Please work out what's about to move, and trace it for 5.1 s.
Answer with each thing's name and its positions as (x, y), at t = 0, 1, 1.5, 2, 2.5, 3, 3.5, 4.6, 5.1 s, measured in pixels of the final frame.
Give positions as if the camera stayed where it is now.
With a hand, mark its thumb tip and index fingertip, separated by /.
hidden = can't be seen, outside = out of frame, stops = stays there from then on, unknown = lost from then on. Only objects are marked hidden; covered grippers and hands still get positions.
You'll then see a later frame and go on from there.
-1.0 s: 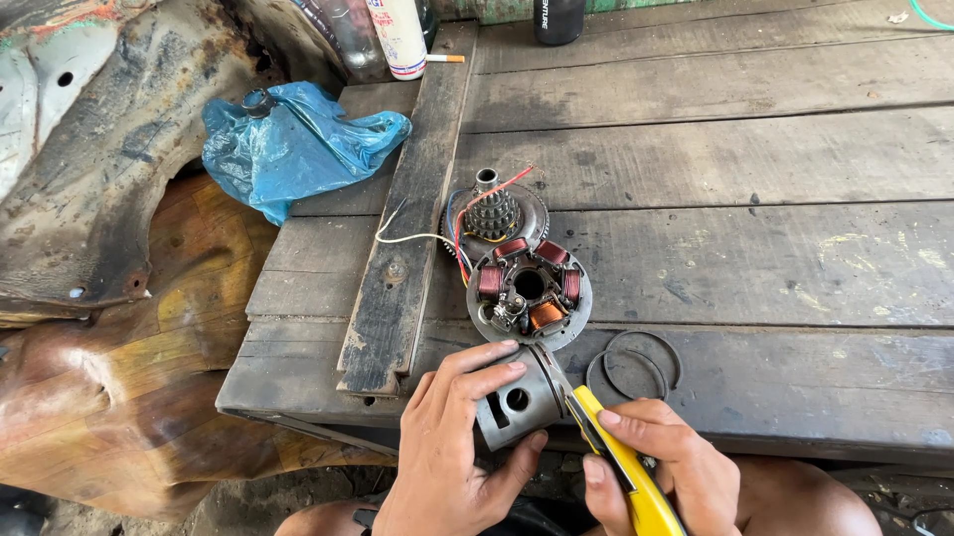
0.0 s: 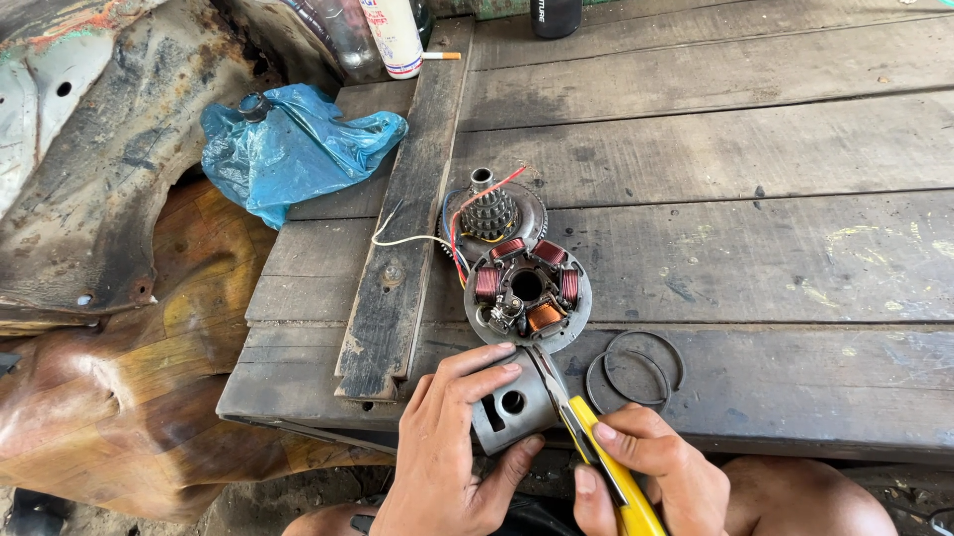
yellow utility knife: (613, 469) (603, 469) (602, 469) (602, 470) (599, 465) (593, 456) (601, 461) stops

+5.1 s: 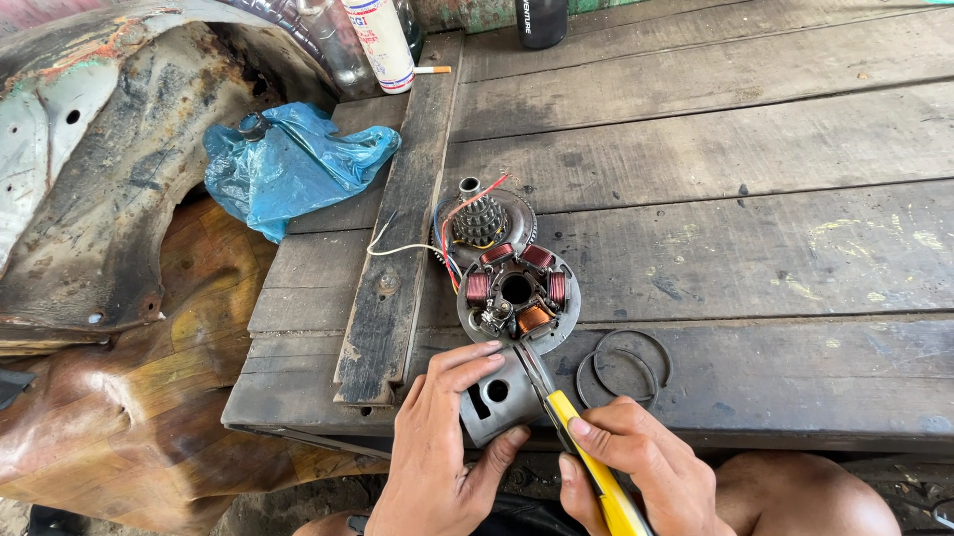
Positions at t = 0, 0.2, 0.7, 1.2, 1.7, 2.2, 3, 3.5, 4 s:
yellow utility knife: (590, 457) (594, 466) (590, 455) (593, 473) (678, 478) (678, 492) (563, 455) (575, 472) (563, 459)
left hand: (524, 427)/(500, 360) (524, 427)/(499, 360) (524, 428)/(501, 364) (517, 418)/(496, 357) (503, 416)/(484, 358) (492, 424)/(499, 379) (507, 421)/(489, 372) stops
right hand: (565, 455)/(577, 431) (569, 454)/(578, 440) (567, 453)/(576, 428) (569, 465)/(582, 446) (642, 468)/(664, 429) (693, 527)/(689, 485) (565, 484)/(571, 413) (570, 501)/(588, 435) (565, 487)/(573, 422)

